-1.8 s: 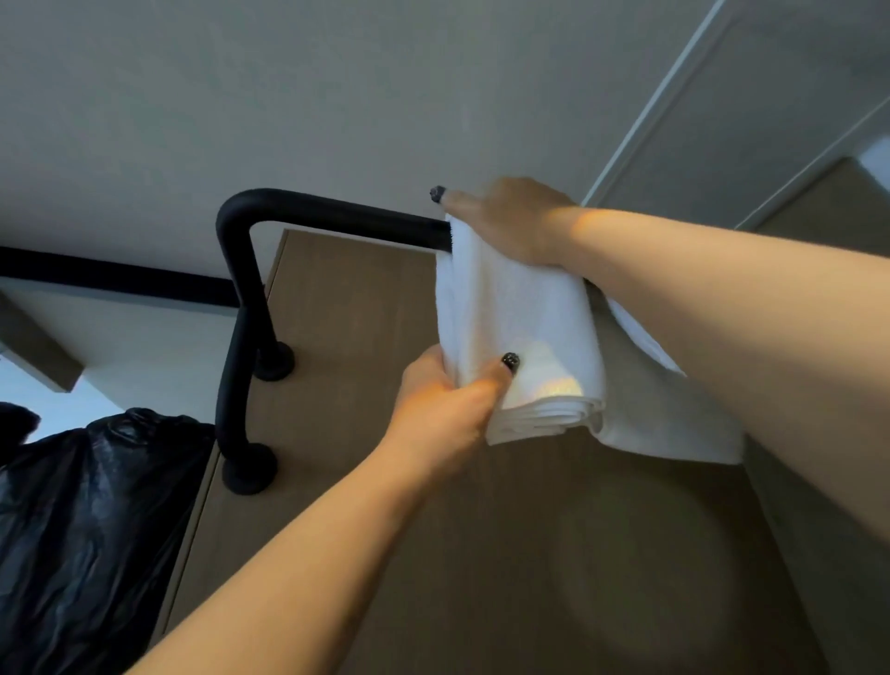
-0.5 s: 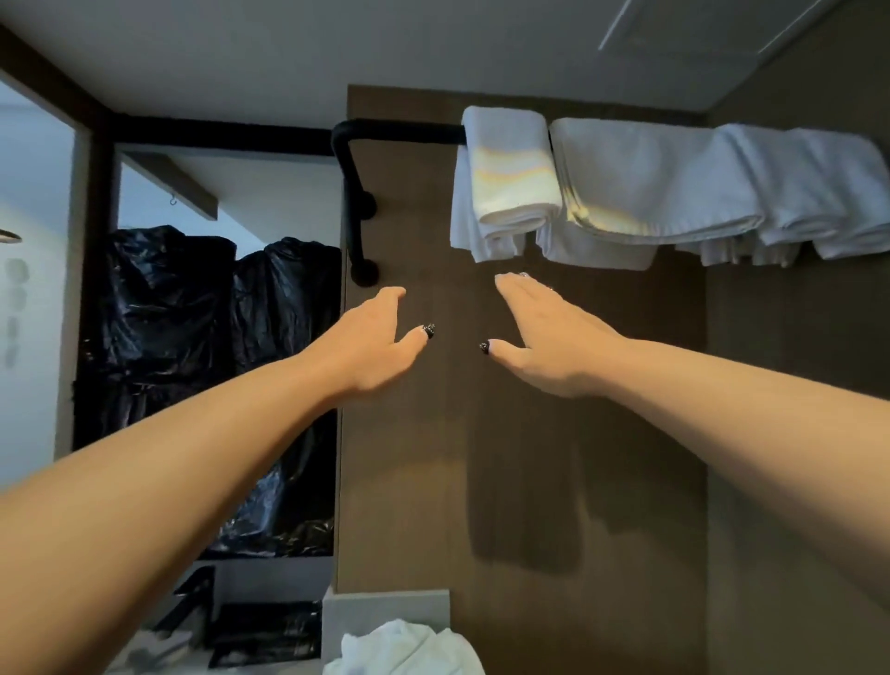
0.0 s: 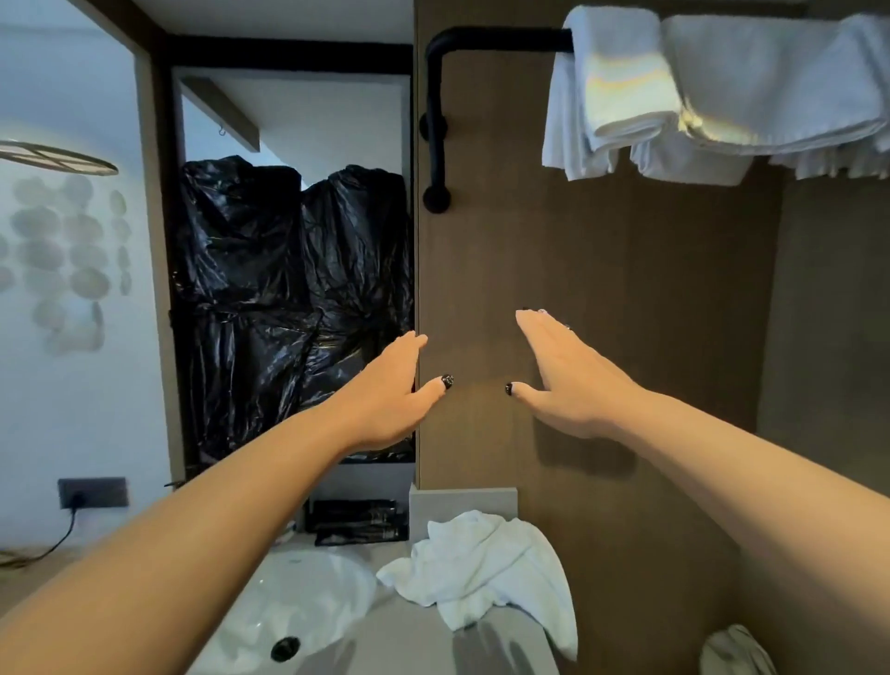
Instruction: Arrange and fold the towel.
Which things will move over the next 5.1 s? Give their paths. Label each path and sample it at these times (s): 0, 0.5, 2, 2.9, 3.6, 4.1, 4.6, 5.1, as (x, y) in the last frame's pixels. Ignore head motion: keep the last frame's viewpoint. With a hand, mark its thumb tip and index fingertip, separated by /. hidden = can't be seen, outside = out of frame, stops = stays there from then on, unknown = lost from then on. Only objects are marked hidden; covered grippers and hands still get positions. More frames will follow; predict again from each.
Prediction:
white hand towel with small label: (484, 568) (484, 568) (468, 578) (496, 527) outside outside outside outside
left hand: (445, 377)/(425, 327) (383, 488)/(376, 434) (459, 599)/(452, 590) (425, 515)/(421, 523) (480, 587)/(488, 603) outside outside outside
right hand: (509, 379)/(518, 307) (425, 521)/(432, 444) (490, 571)/(477, 536) (495, 429)/(499, 430) (488, 618)/(482, 623) (584, 627)/(582, 649) outside/(595, 665) outside

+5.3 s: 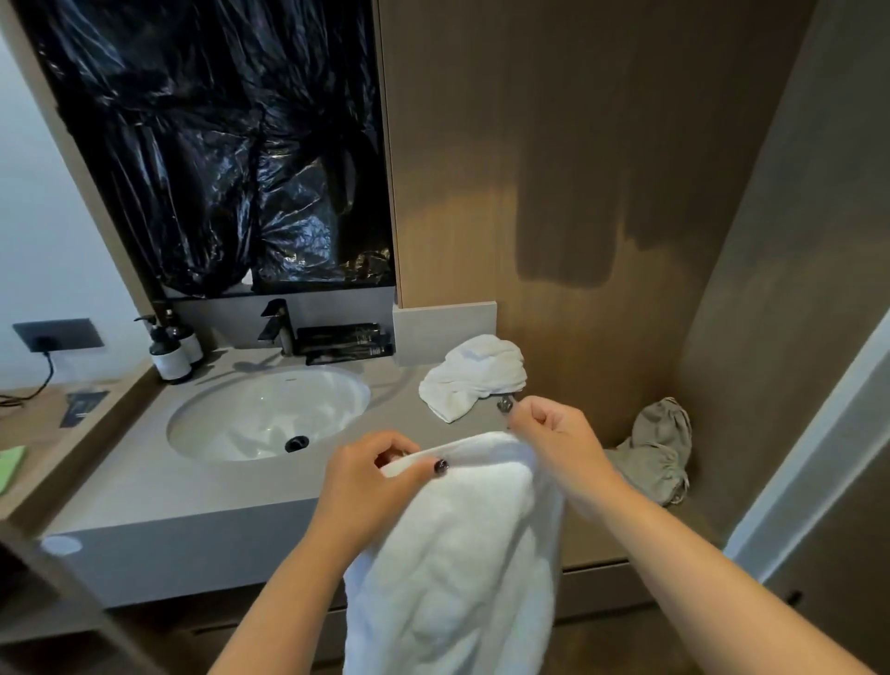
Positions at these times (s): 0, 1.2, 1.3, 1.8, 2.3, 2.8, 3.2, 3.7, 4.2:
white hand towel with small label: (456, 554) (507, 505) (501, 500) (478, 498) (522, 553) (520, 541) (513, 521) (523, 552) (547, 568)
left hand: (439, 463)/(425, 467) (403, 372)/(406, 383) (375, 371)/(378, 386) (393, 383)/(402, 394) (515, 452)/(497, 486) (419, 412)/(429, 435) (353, 406)/(358, 440) (499, 430)/(518, 446) (435, 421)/(439, 453)
right hand: (498, 412)/(523, 441) (625, 444)/(649, 453) (642, 447)/(665, 455) (572, 421)/(568, 443) (526, 429)/(569, 454) (543, 466)/(584, 496) (582, 443)/(601, 462) (513, 466)/(509, 471) (594, 500)/(611, 510)

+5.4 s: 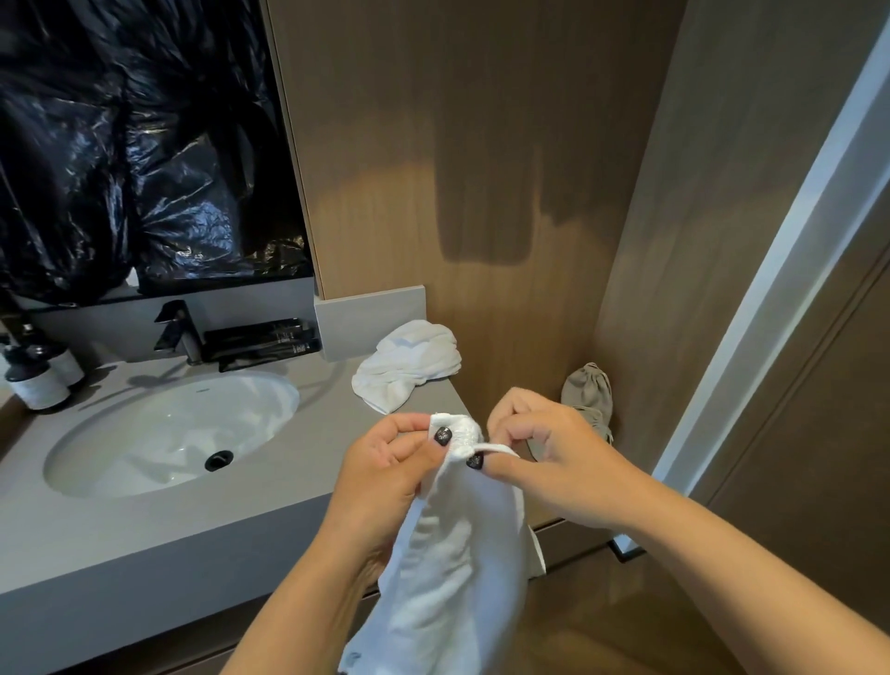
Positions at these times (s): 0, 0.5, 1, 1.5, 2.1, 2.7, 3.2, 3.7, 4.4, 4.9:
white hand towel with small label: (452, 557) (477, 565) (459, 550) (497, 490) (525, 452) (479, 506) (418, 470) (375, 446) (368, 450) (367, 455)
left hand: (448, 445)/(444, 428) (455, 444)/(462, 426) (443, 440)/(444, 415) (491, 481)/(480, 479) (434, 474)/(385, 508) (362, 434)/(320, 449) (332, 435)/(296, 454) (294, 398)/(282, 408) (289, 411)/(273, 407) (335, 418)/(330, 399)
right hand: (474, 462)/(501, 479) (463, 435)/(467, 442) (461, 415)/(454, 414) (485, 314)/(493, 325) (604, 272)/(596, 287) (603, 373)/(589, 378) (515, 384)/(513, 376) (455, 358)/(453, 357) (423, 366)/(427, 344) (364, 414)/(364, 394)

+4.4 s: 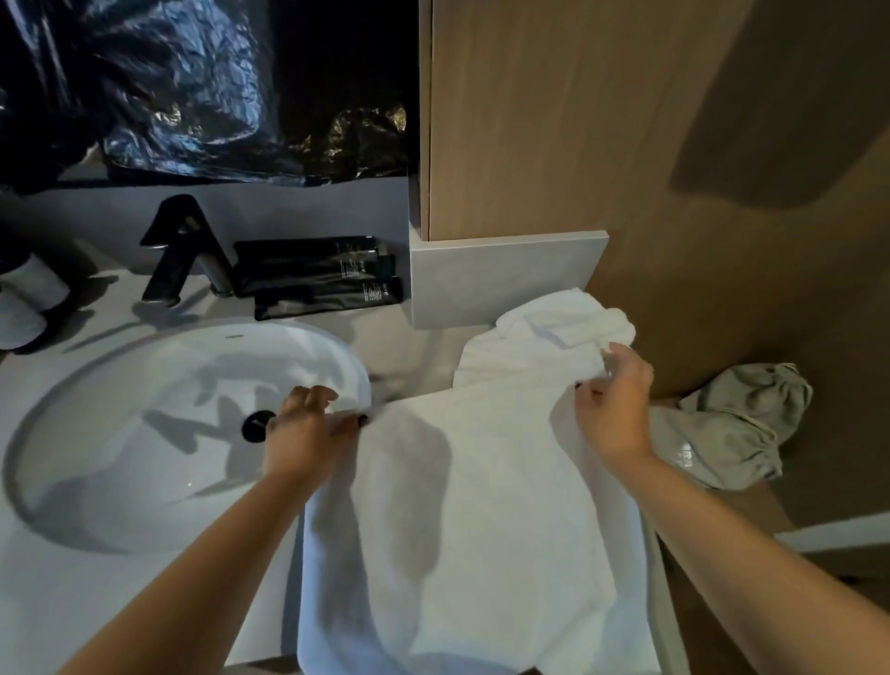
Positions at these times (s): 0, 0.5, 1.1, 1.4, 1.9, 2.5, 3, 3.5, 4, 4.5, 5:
white hand towel with small label: (476, 529) (470, 527) (470, 527) (470, 527) (455, 515) (500, 560) (480, 518) (486, 516) stops
left hand: (354, 419)/(330, 402) (427, 461)/(417, 411) (386, 425)/(377, 390) (418, 458)/(416, 413) (550, 523)/(544, 469) (557, 528)/(550, 472) (608, 505)/(606, 453) (618, 487)/(617, 440) (498, 513)/(483, 455) (372, 522)/(355, 466) (352, 500)/(331, 445)
right hand: (580, 391)/(594, 352) (472, 459)/(471, 409) (495, 445)/(499, 389) (556, 473)/(558, 423) (645, 661)/(658, 670) outside (674, 645)/(669, 651) (701, 600)/(702, 576) (526, 505)/(517, 453) (526, 504)/(531, 441) (391, 503)/(389, 450)

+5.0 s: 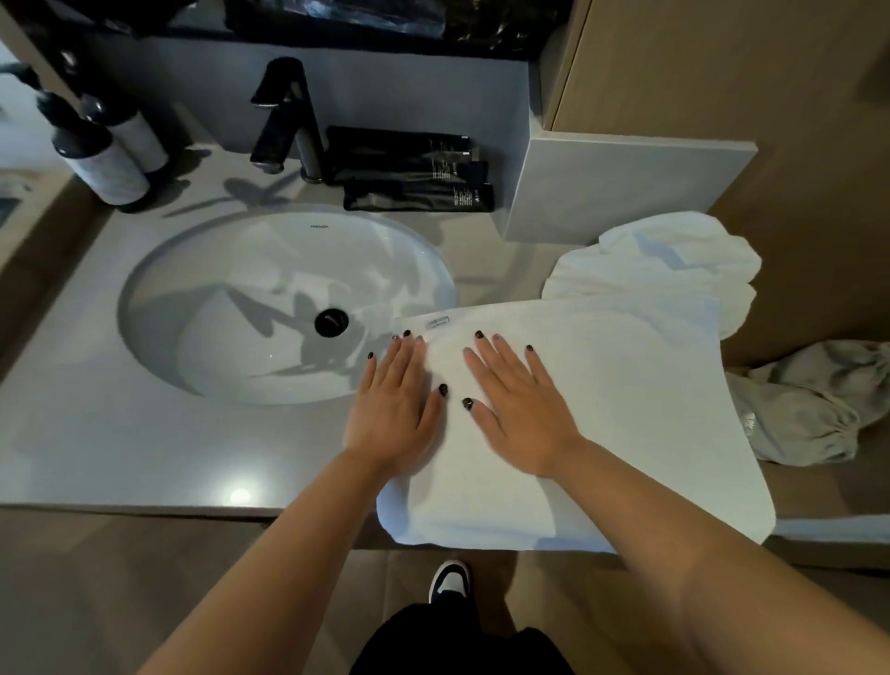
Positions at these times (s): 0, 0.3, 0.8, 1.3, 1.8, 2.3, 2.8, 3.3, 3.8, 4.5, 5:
white hand towel with small label: (573, 425) (573, 425) (573, 425) (564, 444) (559, 451) (551, 477) (556, 500) (575, 512) (608, 551) (648, 596) (605, 504)
left hand: (440, 387)/(417, 337) (406, 443)/(390, 393) (390, 549)/(345, 522) (434, 559)/(400, 543) (435, 575)/(423, 571) (437, 621)/(441, 615) (398, 639)/(409, 633) (368, 637)/(357, 573) outside/(374, 632) outside (379, 455)/(398, 470)
right hand: (474, 398)/(472, 352) (445, 429)/(435, 382) (460, 533)/(447, 456) (565, 660)/(548, 614) (488, 614)/(480, 606) (483, 596)/(490, 566) (613, 608)/(620, 599) (794, 670)/(844, 643) outside outside outside/(886, 483)

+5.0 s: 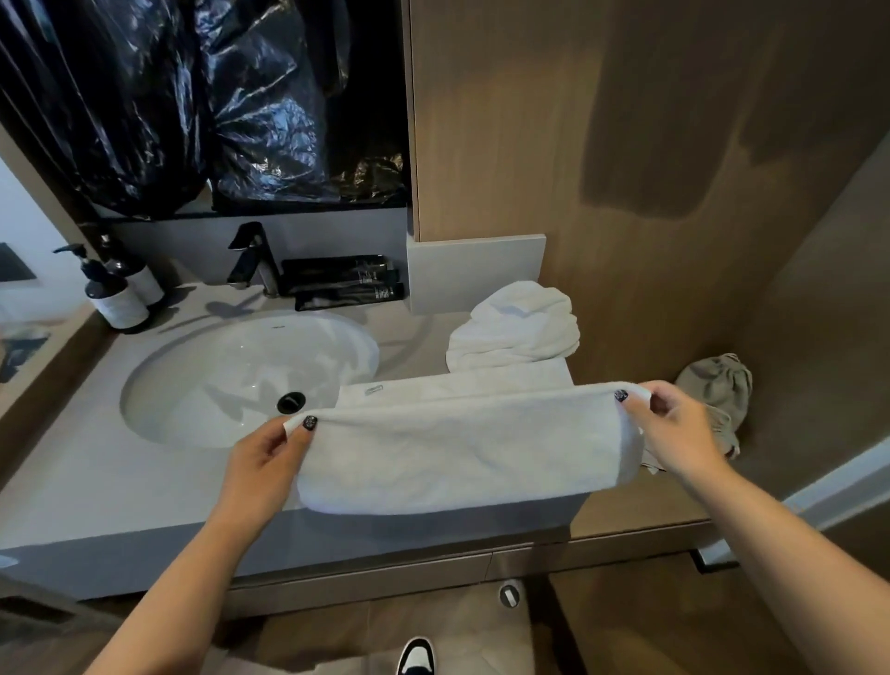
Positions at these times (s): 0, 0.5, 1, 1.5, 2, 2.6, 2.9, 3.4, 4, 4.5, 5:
white hand towel with small label: (466, 445) (459, 432) (458, 441) (452, 421) (459, 464) (442, 434) stops
left hand: (309, 421)/(322, 432) (342, 376)/(333, 398) (351, 376)/(344, 405) (328, 378)/(335, 379) (318, 407)/(321, 398) (328, 379)/(327, 380) (384, 398)/(377, 371) (391, 416)/(381, 382) (419, 438)/(404, 409) (380, 457)/(364, 416) (407, 420)/(388, 385)
right hand: (622, 392)/(619, 396) (567, 361)/(567, 370) (551, 365)/(548, 370) (584, 362)/(577, 355) (595, 394)/(590, 387) (539, 356)/(549, 349) (482, 392)/(469, 363) (459, 408)/(468, 370) (434, 443)/(434, 399) (508, 440)/(527, 399) (433, 419)/(441, 384)

